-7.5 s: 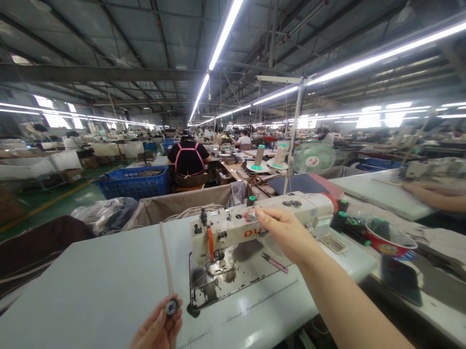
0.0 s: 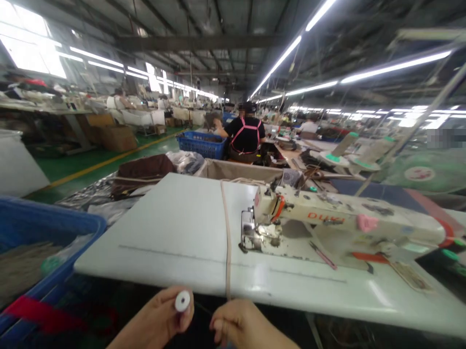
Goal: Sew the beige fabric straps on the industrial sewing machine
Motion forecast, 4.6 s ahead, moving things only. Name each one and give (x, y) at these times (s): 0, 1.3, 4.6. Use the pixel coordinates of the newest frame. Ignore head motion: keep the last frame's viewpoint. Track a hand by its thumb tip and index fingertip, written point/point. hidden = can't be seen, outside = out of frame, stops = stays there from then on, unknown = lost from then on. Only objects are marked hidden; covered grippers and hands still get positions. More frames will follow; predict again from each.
right hand: (215, 319)/(212, 337) (271, 267)/(268, 260) (336, 257)/(336, 248)

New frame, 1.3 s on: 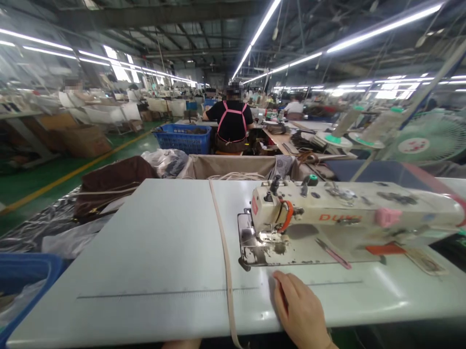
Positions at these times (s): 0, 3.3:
right hand: (280, 283)/(275, 274) (361, 270)/(357, 255)

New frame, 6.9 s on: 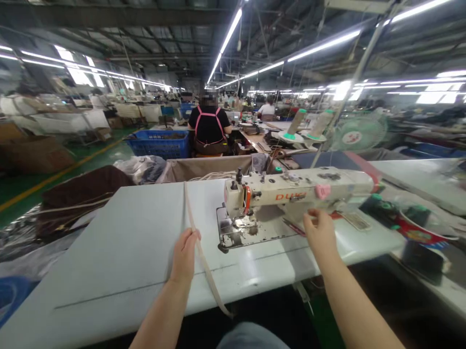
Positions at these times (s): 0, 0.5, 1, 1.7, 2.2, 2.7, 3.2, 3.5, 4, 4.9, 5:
beige fabric strap: (196, 238) (180, 252) (185, 257) (192, 256) (195, 256) (206, 256) (212, 255) (213, 255) (206, 261) (211, 263) (211, 263)
pink thread snips: (294, 227) (291, 228) (244, 241) (233, 232) (233, 256) (235, 251) (223, 254) (222, 253) (224, 255) (224, 264) (224, 264)
left hand: (195, 234)/(196, 242) (184, 249)/(185, 241) (187, 253)/(186, 242) (200, 259)/(195, 242) (204, 258)/(201, 247) (214, 255)/(211, 243) (223, 260)/(220, 247) (225, 260)/(221, 248) (214, 263)/(216, 255) (220, 267)/(222, 253) (220, 267)/(223, 253)
right hand: (304, 214)/(306, 211) (296, 232)/(294, 230) (252, 241)/(246, 240) (236, 235)/(237, 237) (243, 251)/(241, 258) (236, 251)/(238, 259) (226, 254)/(228, 262) (223, 256)/(222, 255) (223, 256)/(226, 261) (224, 267)/(221, 266) (224, 266)/(221, 267)

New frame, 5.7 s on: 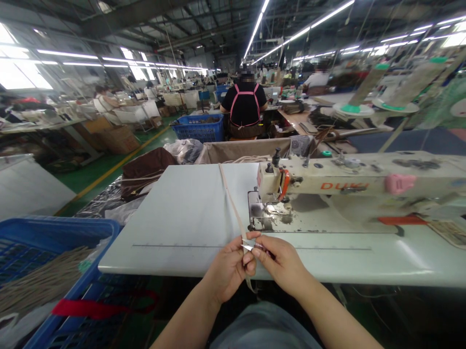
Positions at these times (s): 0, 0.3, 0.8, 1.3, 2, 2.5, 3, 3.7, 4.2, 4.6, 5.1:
beige fabric strap: (244, 241) (244, 243) (239, 240) (252, 241) (255, 234) (268, 236) (272, 232) (271, 227) (269, 225) (268, 225) (266, 221)
pink thread snips: (254, 247) (256, 241) (346, 195) (348, 198) stops
left hand: (254, 247)/(257, 236) (253, 248)/(256, 237) (240, 242)/(241, 237) (258, 251)/(259, 243) (263, 249)/(260, 234) (269, 253)/(276, 240) (270, 267)/(264, 230) (267, 240)/(258, 214) (234, 213)/(220, 199) (259, 219)/(256, 204) (257, 234)/(259, 216)
right hand: (253, 247)/(253, 256) (258, 242)/(258, 252) (341, 199)/(342, 199) (368, 196)/(355, 195) (310, 216)/(300, 207) (280, 264)/(268, 253) (287, 251)/(273, 242) (277, 243)/(268, 234) (271, 239)/(267, 231) (272, 239)/(267, 231) (267, 235)/(264, 224)

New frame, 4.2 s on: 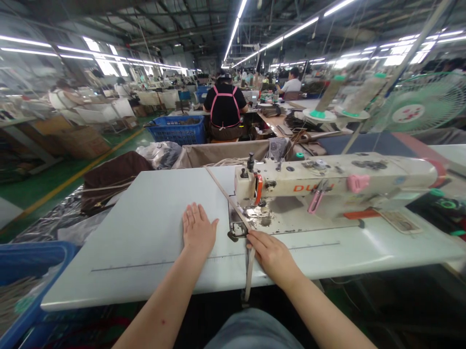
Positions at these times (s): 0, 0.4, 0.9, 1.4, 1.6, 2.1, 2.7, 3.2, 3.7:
left hand: (214, 218)/(199, 206) (239, 223)/(236, 207) (238, 239)/(239, 220) (239, 231)/(243, 215) (238, 230)/(243, 215) (239, 231)/(242, 216) (240, 228)/(242, 214) (239, 230)/(241, 214) (235, 242)/(232, 219)
right hand: (250, 244)/(246, 236) (251, 244)/(246, 235) (246, 239)/(244, 228) (250, 243)/(245, 235) (250, 243)/(244, 235) (249, 243)/(244, 233) (248, 241)/(244, 230) (247, 246)/(245, 233) (249, 256)/(246, 242)

